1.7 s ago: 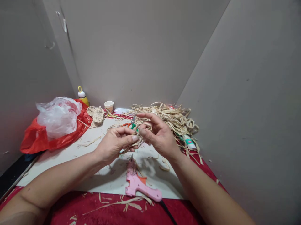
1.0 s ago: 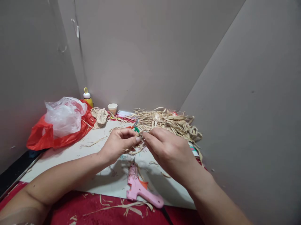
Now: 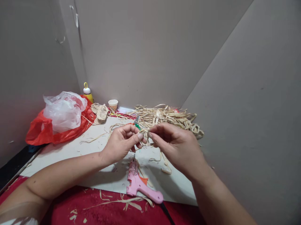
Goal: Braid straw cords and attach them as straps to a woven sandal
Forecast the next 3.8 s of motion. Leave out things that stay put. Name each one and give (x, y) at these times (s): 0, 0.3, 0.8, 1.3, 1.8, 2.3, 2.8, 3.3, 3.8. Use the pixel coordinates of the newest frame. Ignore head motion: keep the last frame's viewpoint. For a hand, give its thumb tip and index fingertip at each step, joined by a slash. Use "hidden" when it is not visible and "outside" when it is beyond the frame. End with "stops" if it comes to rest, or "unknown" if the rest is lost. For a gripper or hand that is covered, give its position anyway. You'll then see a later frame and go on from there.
braided straw cord: (145, 135) (145, 134) (148, 134) (149, 135) (147, 140) (148, 143) (152, 149) (155, 139) (163, 124)
left hand: (147, 134)/(140, 137) (146, 134)/(140, 136) (145, 134)/(143, 132) (145, 134)/(147, 131) (147, 141)/(148, 133) (148, 146)/(152, 140) (151, 155)/(156, 155) (153, 132)/(148, 136) (165, 120)/(159, 119)
right hand: (151, 134)/(151, 138) (149, 136)/(148, 132) (155, 133)/(155, 136) (157, 133)/(157, 136) (151, 138)/(152, 144) (152, 135)/(153, 141) (155, 137)/(158, 143) (169, 145)/(174, 150) (168, 119)/(171, 125)

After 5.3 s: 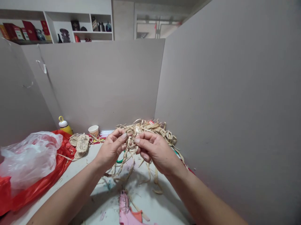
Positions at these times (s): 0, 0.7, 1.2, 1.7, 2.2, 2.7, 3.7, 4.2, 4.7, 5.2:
braided straw cord: (131, 141) (131, 142) (133, 143) (134, 143) (131, 141) (131, 144) (134, 148) stops
left hand: (128, 134)/(126, 135) (131, 136)/(128, 138) (132, 139)/(129, 140) (131, 142)/(129, 140) (130, 140)/(127, 139) (133, 141)/(129, 141) (138, 149)/(134, 150) (136, 152)/(134, 148) (135, 145)/(133, 151) (135, 146)/(132, 161)
right hand: (133, 139)/(137, 145) (137, 142)/(138, 148) (141, 140)/(141, 148) (137, 138)/(140, 142) (138, 141)/(133, 142) (136, 142)/(135, 143) (135, 148)/(136, 143) (137, 143)/(141, 139) (135, 146)/(139, 141) (134, 146)/(139, 142)

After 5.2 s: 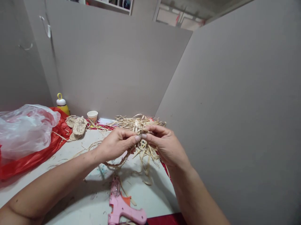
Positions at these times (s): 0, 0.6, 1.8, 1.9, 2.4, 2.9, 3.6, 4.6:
left hand: (142, 137)/(135, 151) (144, 141)/(140, 149) (140, 129)/(136, 135) (142, 131)/(136, 137) (144, 134)/(137, 138) (148, 142)/(134, 138) (146, 145)/(140, 139) (144, 137)/(144, 137)
right hand: (140, 137)/(145, 134) (141, 134)/(141, 133) (144, 131)/(143, 131) (144, 131)/(143, 131) (144, 131)/(145, 131) (145, 132)/(144, 123) (149, 128)/(149, 127) (152, 129)/(152, 127)

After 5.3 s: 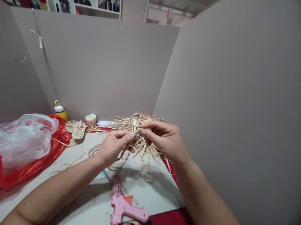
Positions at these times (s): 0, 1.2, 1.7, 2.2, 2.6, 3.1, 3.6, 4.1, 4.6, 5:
braided straw cord: (137, 137) (108, 151) (113, 157) (113, 158) (112, 159) (112, 158) (113, 159) (112, 161) (112, 160) (110, 161)
left hand: (137, 135)/(138, 140) (110, 148)/(109, 150) (113, 156)/(113, 156) (113, 158)/(112, 155) (113, 160)/(113, 156) (111, 160)/(108, 154) (111, 159)/(110, 162) (110, 164)/(110, 167) (109, 163)/(112, 167) (108, 152)/(110, 155)
right hand: (140, 131)/(140, 131) (115, 137)/(115, 139) (114, 148)/(117, 155) (115, 148)/(117, 155) (113, 150)/(117, 156) (114, 149)/(117, 156) (114, 149)/(117, 155) (113, 150)/(116, 156) (113, 150)/(116, 156) (111, 152)/(114, 158)

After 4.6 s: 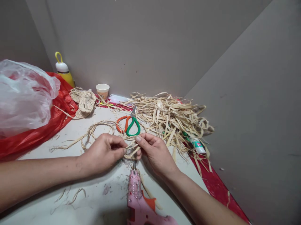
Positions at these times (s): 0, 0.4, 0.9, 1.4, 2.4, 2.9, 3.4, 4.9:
braided straw cord: (131, 149) (129, 151) (128, 153) (128, 154) (125, 148) (124, 147) (125, 147) (127, 154)
pink hot glue gun: (139, 205) (139, 205) (139, 205) (139, 205) (136, 205) (159, 179) (184, 149) (169, 172)
left hand: (126, 153)/(130, 158) (128, 139)/(130, 142) (133, 143)/(128, 149) (131, 147)/(127, 146) (126, 141)/(123, 138) (126, 141)/(124, 138) (127, 144)/(123, 142) (133, 151)/(128, 140)
right hand: (135, 136)/(136, 144) (132, 140)/(134, 147) (133, 140)/(134, 147) (132, 140)/(133, 147) (154, 220)/(143, 202) unknown

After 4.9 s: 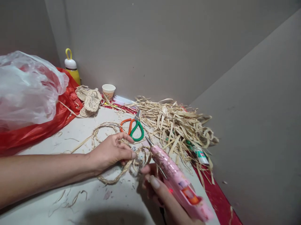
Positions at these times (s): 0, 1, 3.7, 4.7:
braided straw cord: (133, 159) (132, 152) (132, 148) (138, 152)
pink hot glue gun: (178, 182) (169, 183) hidden (168, 177)
left hand: (141, 156)/(134, 143) (133, 149)/(132, 140) (133, 143)/(129, 130) (139, 148)/(136, 130)
right hand: (150, 176)/(144, 172) (144, 176)/(141, 166) unknown

